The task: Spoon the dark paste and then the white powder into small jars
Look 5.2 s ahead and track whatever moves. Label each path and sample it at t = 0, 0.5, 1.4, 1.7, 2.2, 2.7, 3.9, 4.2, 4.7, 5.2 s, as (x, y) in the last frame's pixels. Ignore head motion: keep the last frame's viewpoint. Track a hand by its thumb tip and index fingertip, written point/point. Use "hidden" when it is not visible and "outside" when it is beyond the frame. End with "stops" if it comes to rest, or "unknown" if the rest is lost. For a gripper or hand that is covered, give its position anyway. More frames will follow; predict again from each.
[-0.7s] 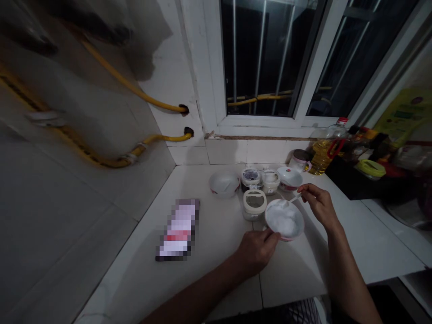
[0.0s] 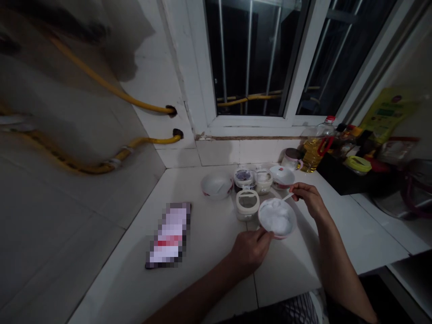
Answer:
small white plastic spoon: (286, 199) (285, 200) (258, 200) (268, 196) (281, 202) (283, 200) (281, 197) (265, 194) (278, 197) (283, 205)
right hand: (293, 191)/(290, 192) (291, 193)/(289, 195) (270, 197)/(262, 200) (282, 192)/(277, 195) (285, 195)/(282, 198) (285, 195)/(283, 197) (289, 193)/(287, 192) (278, 190)/(275, 191) (288, 192)/(283, 195) (285, 201)/(282, 204)

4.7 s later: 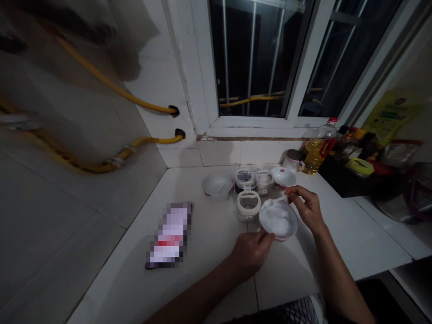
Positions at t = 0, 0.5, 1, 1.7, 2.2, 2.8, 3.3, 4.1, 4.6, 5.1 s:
small white plastic spoon: (279, 199) (284, 207) (288, 202) (264, 196) (288, 201) (288, 202) (288, 202) (266, 196) (277, 198) (286, 208)
right hand: (290, 193)/(285, 196) (286, 203)/(283, 205) (293, 195)/(290, 197) (278, 195)/(272, 196) (296, 193)/(291, 196) (295, 195)/(290, 197) (293, 196)/(289, 198) (280, 192)/(276, 193) (291, 193)/(285, 195) (292, 201)/(288, 203)

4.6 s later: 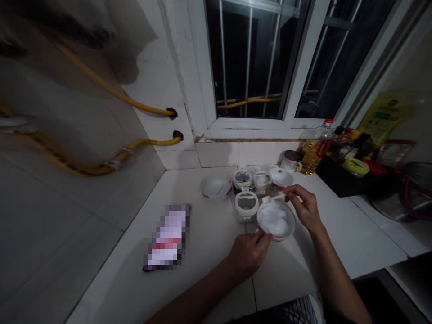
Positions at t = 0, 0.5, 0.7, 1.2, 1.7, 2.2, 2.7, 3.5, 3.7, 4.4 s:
small white plastic spoon: (274, 198) (284, 209) (287, 203) (284, 201) (262, 197) (276, 200) (280, 206) (282, 200) (282, 201) (269, 196)
right hand: (287, 193)/(282, 196) (289, 201)/(285, 203) (294, 196)/(291, 198) (293, 194)/(290, 195) (276, 193)/(272, 195) (287, 195)/(281, 198) (283, 200)/(280, 202) (289, 197)/(286, 197) (288, 198)/(285, 197) (279, 191)/(277, 193)

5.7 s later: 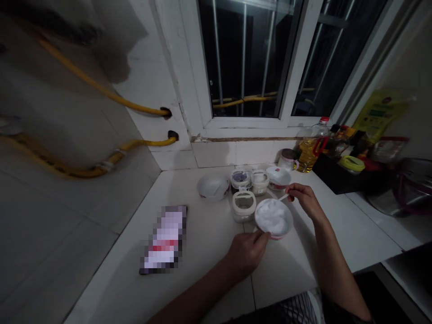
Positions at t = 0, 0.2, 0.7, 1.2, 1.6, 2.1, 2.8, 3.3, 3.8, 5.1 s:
small white plastic spoon: (281, 199) (284, 198) (279, 198) (266, 195) (257, 199) (276, 207) (278, 198) (276, 197) (274, 197) (277, 200)
right hand: (289, 192)/(286, 194) (291, 191)/(288, 193) (288, 194)/(285, 194) (278, 189)/(275, 191) (273, 199)/(265, 200) (279, 201)/(276, 204) (286, 195)/(283, 194) (284, 195)/(281, 193) (283, 193)/(281, 192) (282, 195)/(279, 197)

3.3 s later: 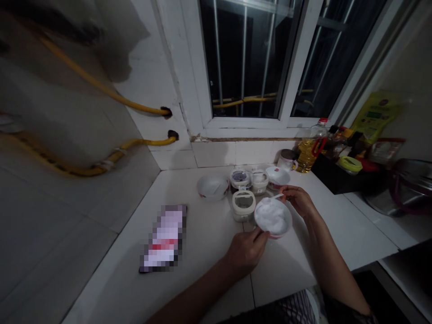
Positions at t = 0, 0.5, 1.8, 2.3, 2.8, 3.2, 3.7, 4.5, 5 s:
small white plastic spoon: (275, 197) (273, 197) (276, 199) (277, 200) (276, 199) (267, 192) (276, 197) stops
left hand: (265, 240)/(269, 235) (266, 240)/(270, 235) (267, 240)/(270, 235) (266, 240)/(270, 235) (266, 240)/(270, 235) (267, 240)/(270, 235) (267, 240)/(270, 235) (268, 247)/(274, 235) (269, 250)/(275, 235)

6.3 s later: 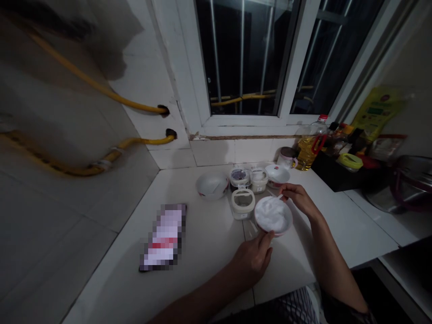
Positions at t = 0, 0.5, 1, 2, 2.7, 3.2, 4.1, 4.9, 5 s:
small white plastic spoon: (279, 198) (277, 195) (253, 201) (277, 197) (252, 198) (283, 198) (276, 204) (279, 198) (274, 196)
right hand: (282, 193)/(280, 195) (283, 191)/(280, 191) (266, 198)/(258, 202) (287, 191)/(283, 191) (266, 198)/(258, 201) (287, 192)/(283, 195) (281, 200)/(277, 202) (285, 194)/(282, 193) (282, 192)/(279, 192)

